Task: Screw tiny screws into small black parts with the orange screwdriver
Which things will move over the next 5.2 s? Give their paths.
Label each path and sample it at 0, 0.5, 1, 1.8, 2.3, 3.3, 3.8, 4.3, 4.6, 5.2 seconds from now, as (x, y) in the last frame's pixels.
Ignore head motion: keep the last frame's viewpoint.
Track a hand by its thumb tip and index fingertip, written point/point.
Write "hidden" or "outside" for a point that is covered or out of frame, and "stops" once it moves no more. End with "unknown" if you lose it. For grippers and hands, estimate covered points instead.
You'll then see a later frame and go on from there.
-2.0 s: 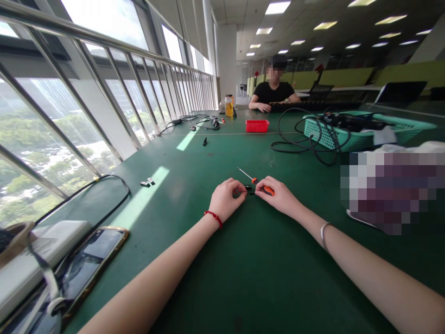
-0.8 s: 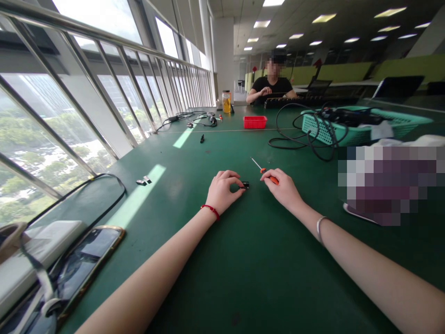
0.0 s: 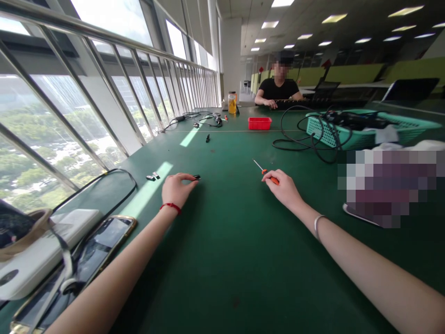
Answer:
small black plastic part: (196, 177) (163, 185) (164, 186) (165, 186) (165, 186) (218, 184) (246, 182) (249, 184) (250, 186) (245, 181)
left hand: (198, 182)/(197, 182) (163, 187)/(159, 188) stops
right hand: (267, 180)/(263, 184) (267, 181)/(263, 184) (266, 181)/(262, 185) (266, 182)/(262, 185) (266, 182)/(262, 185) (266, 181)/(262, 184) (266, 183)/(265, 177) (261, 187)/(257, 185) (266, 180)/(264, 174) (266, 176)/(271, 176)

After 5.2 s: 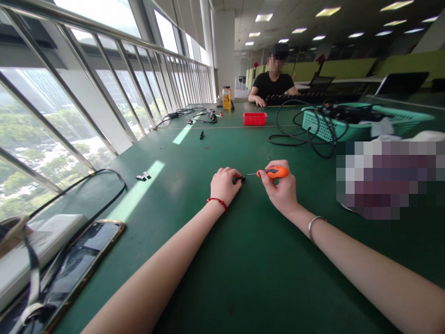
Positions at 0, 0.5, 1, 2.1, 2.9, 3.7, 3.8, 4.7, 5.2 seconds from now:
orange screwdriver: (268, 173) (267, 174) (268, 178) (266, 174) (263, 173) (267, 177) (266, 176) (269, 183) (270, 183)

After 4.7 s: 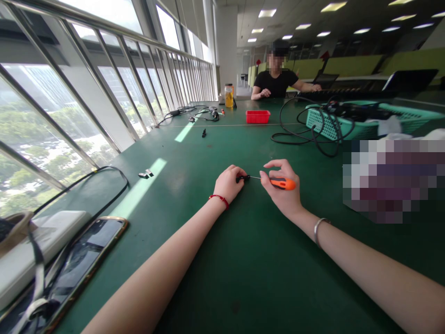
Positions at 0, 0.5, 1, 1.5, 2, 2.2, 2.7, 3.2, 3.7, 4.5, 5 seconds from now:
orange screwdriver: (273, 182) (274, 181) (273, 181) (274, 181) (276, 179) (274, 172) (272, 172) (273, 171) (274, 181) (275, 172) (274, 181)
right hand: (261, 174)/(268, 170) (262, 173)/(268, 169) (261, 174)/(267, 171) (263, 174)/(268, 170) (265, 171)/(270, 171) (265, 172)/(275, 161) (264, 173)/(272, 163) (263, 172)/(273, 162) (262, 174)/(267, 173) (267, 170)/(273, 167) (263, 173)/(269, 169)

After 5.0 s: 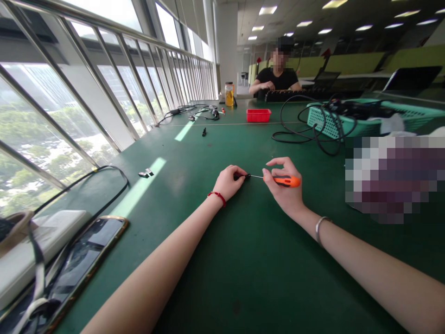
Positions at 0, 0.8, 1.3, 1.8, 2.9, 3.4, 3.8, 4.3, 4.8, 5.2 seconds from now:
orange screwdriver: (275, 180) (273, 171) (271, 174) (272, 169) (270, 181) (268, 180) (266, 174) stops
right hand: (263, 172)/(269, 168) (264, 173)/(273, 163) (262, 175)/(269, 164) (263, 172)/(271, 163) (259, 178)/(266, 181) (257, 179)/(264, 180) (259, 179)/(266, 171) (260, 178)/(265, 168) (260, 179)/(266, 166) (259, 178)/(267, 163)

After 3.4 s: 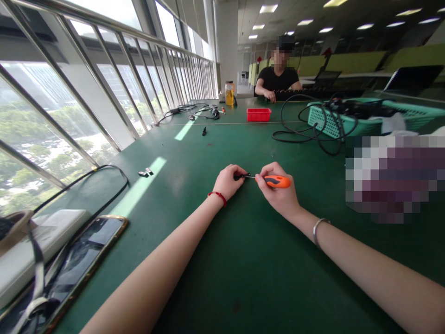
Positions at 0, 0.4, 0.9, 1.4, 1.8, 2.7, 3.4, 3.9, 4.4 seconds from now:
right hand: (257, 178)/(264, 179) (259, 179)/(266, 170) (260, 177)/(265, 167) (260, 179)/(267, 165) (259, 177)/(267, 162) (260, 178)/(266, 163) (257, 177)/(263, 166) stops

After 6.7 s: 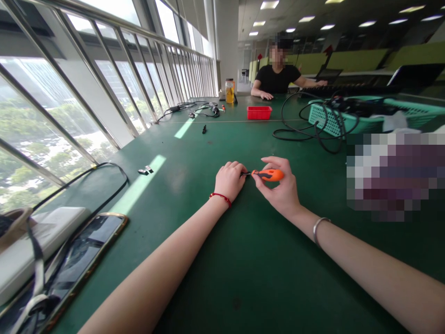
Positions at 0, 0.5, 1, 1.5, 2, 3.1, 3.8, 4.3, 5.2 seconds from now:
small black plastic part: (245, 173) (246, 174) (245, 174) (248, 174) (252, 176) (254, 174) (252, 181) stops
left hand: (244, 175)/(245, 176) (244, 175)/(245, 176) (243, 175)/(244, 176) (245, 175)/(246, 176) (250, 176)/(252, 176) (249, 175)/(252, 174) (251, 185)/(254, 183) (253, 184)/(254, 184) (250, 182)/(253, 181)
right hand: (256, 178)/(262, 165) (258, 177)/(263, 164) (259, 176)/(265, 165) (262, 176)/(257, 172) (258, 179)/(257, 176) (262, 179)/(260, 176) (261, 179)/(260, 177) (264, 176)/(262, 174) (256, 183)/(255, 182)

